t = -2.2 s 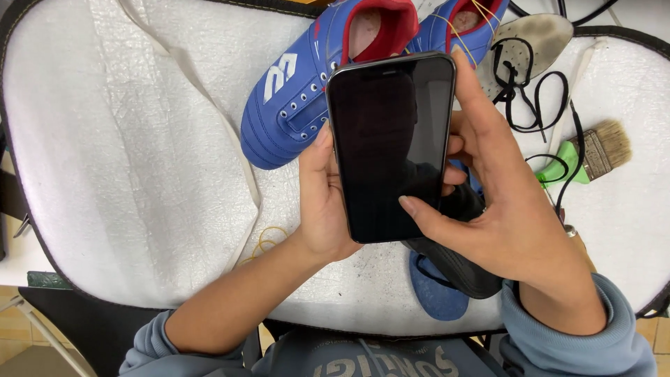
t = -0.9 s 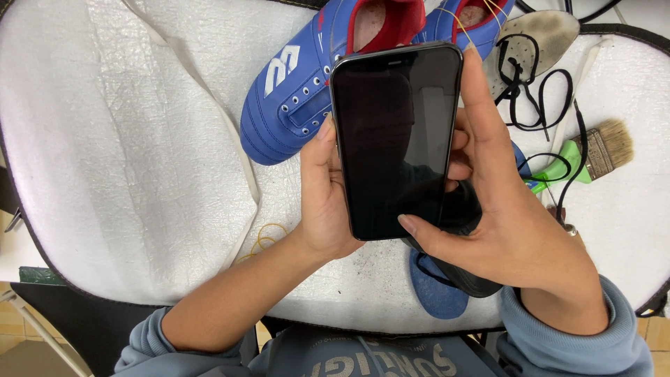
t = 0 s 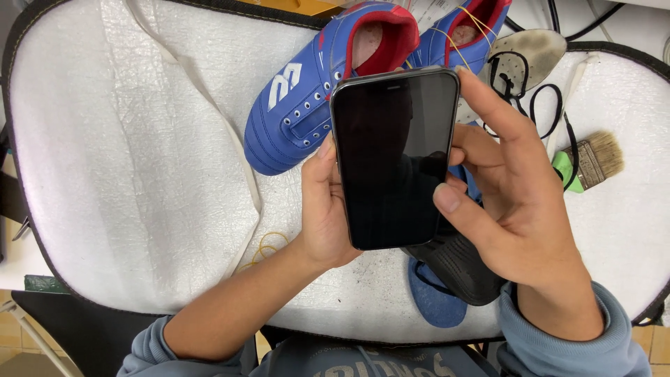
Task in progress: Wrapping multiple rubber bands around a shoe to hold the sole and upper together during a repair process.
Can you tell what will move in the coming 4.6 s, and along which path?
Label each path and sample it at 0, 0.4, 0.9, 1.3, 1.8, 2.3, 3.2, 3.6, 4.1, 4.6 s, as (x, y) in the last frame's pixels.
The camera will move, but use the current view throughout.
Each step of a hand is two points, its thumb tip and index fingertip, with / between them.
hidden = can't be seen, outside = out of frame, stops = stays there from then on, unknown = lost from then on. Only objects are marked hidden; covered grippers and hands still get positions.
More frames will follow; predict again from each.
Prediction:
left hand: (329, 138)/(373, 111) (329, 138)/(380, 123) (330, 137)/(395, 118) (328, 137)/(383, 120) (328, 137)/(381, 119) (327, 138)/(379, 117) (326, 140)/(365, 110) (327, 142)/(370, 115) (326, 141)/(371, 113) (328, 143)/(385, 123)
right hand: (441, 186)/(467, 80) (443, 180)/(464, 79) (431, 185)/(461, 75) (430, 185)/(461, 78) (428, 184)/(459, 77) (426, 184)/(459, 76) (429, 185)/(463, 78) (429, 185)/(462, 79) (418, 192)/(465, 79) (432, 188)/(465, 82)

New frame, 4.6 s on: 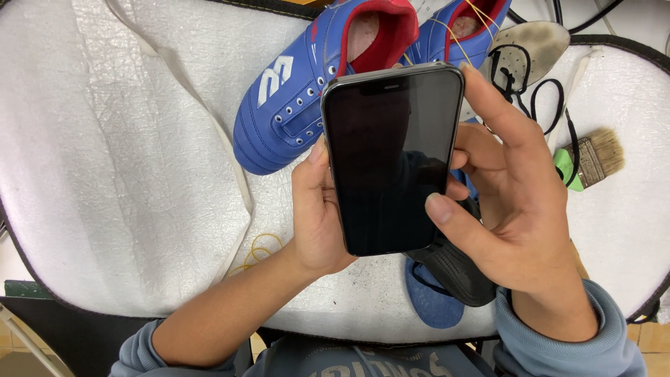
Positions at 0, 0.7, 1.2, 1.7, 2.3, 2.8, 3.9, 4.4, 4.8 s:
left hand: (322, 144)/(383, 124) (324, 146)/(377, 121) (323, 142)/(387, 119) (324, 139)/(384, 122) (322, 137)/(380, 112) (319, 136)/(380, 108) (321, 134)/(379, 103) (322, 138)/(372, 123) (319, 141)/(381, 121)
right hand: (433, 195)/(470, 80) (447, 191)/(481, 84) (425, 202)/(472, 79) (387, 211)/(464, 76) (389, 219)/(461, 74) (424, 196)/(462, 75) (396, 218)/(460, 70) (365, 236)/(467, 77) (407, 219)/(469, 78)

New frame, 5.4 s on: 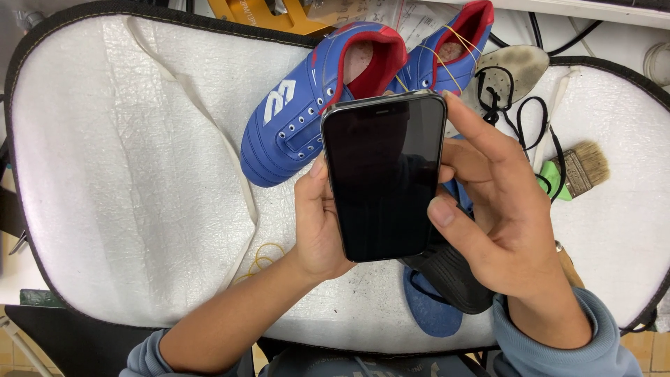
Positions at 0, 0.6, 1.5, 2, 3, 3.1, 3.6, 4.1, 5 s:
black smartphone: (383, 177) (385, 175) (382, 156) stops
left hand: (320, 159)/(370, 139) (322, 156)/(369, 139) (320, 144)/(369, 127) (321, 143)/(368, 125) (324, 141)/(356, 121) (321, 142)/(361, 122) (321, 139)/(403, 131) (320, 139)/(377, 129) (320, 141)/(370, 126)
right hand: (436, 200)/(456, 103) (447, 185)/(458, 100) (428, 174)/(449, 91) (429, 177)/(452, 94) (421, 180)/(450, 92) (419, 182)/(449, 91) (420, 189)/(443, 89) (396, 217)/(435, 89) (392, 219)/(433, 90)

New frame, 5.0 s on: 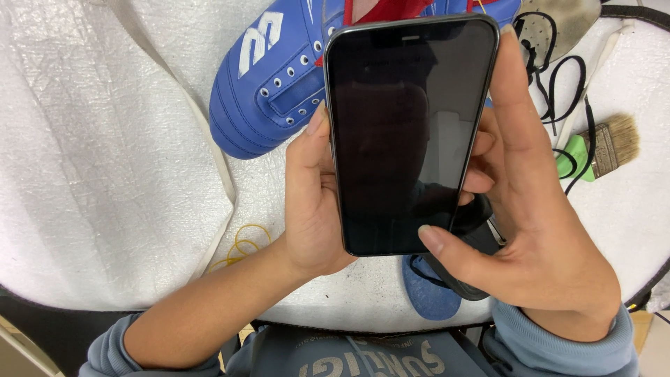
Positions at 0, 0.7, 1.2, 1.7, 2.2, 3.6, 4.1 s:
black smartphone: (407, 138) (429, 172) (426, 169) (404, 144) (408, 145) (419, 175) (420, 178)
left hand: (325, 113)/(397, 95) (337, 140)/(411, 120) (338, 137)/(421, 113) (326, 115)/(411, 95) (323, 119)/(394, 95) (331, 132)/(409, 98) (333, 133)/(414, 102)
right hand: (418, 223)/(503, 45) (513, 208)/(553, 60) (502, 203)/(548, 57) (421, 230)/(510, 49) (437, 227)/(515, 44) (520, 200)/(550, 68) (519, 202)/(550, 68)

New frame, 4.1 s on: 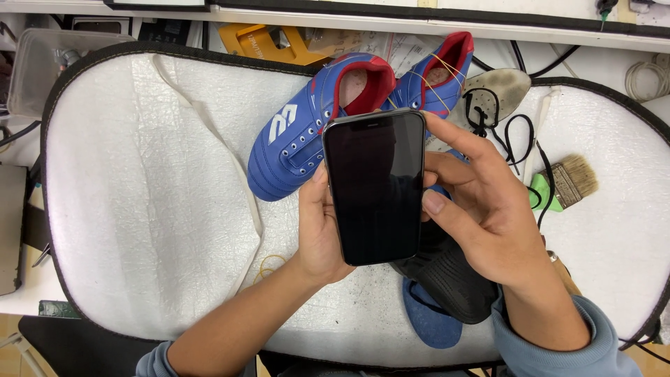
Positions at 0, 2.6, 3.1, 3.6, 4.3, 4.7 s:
black smartphone: (376, 188) (369, 191) (369, 189) (360, 228) (333, 315) (333, 315)
wooden-handled awl: (562, 274) (562, 274) (562, 274) (562, 274) (562, 274) (578, 292)
black shoelace: (544, 204) (544, 204) (544, 204) (544, 204) (544, 204) (523, 263)
left hand: (323, 166)/(372, 145) (329, 162)/(419, 167) (329, 157)/(418, 167) (324, 221)/(397, 203) (318, 332)/(290, 276) (386, 184)/(354, 196)

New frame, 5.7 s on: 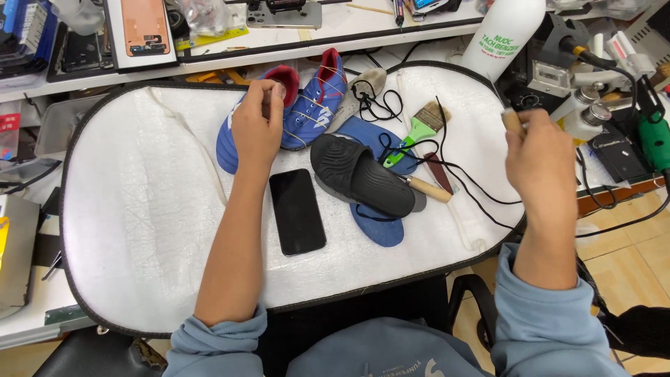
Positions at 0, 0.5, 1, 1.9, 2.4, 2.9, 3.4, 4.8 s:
blue shoe wrapped in rubber bands: (315, 103) (315, 103) (306, 106) (373, 60) (359, 92) (372, 94) (381, 99) outside
blue shoe with white logo, unbanded: (254, 117) (252, 114) (250, 110) (280, 117) (298, 118) (293, 112) (280, 112) (280, 112)
wooden-handled awl: (512, 123) (465, 139) (427, 153) stops
black shoelace: (452, 168) (398, 149) stops
yellow rubber band: hidden hidden hidden (256, 230) (287, 182) (317, 136) (309, 110) hidden
left hand: (277, 89)/(279, 92) (310, 120)/(305, 106) (265, 91)/(272, 74) (256, 223)/(248, 227) (275, 59)/(270, 57) (294, 129)/(303, 121) (304, 101)/(304, 103) (401, 342)/(387, 313)
right hand: (507, 127)/(514, 119) (402, 115)/(390, 85) (331, 117)/(308, 94) (396, 23)/(392, 25) (361, 49)/(344, 64) (377, 40)/(362, 56) (382, 55)/(358, 70) outside/(380, 359)

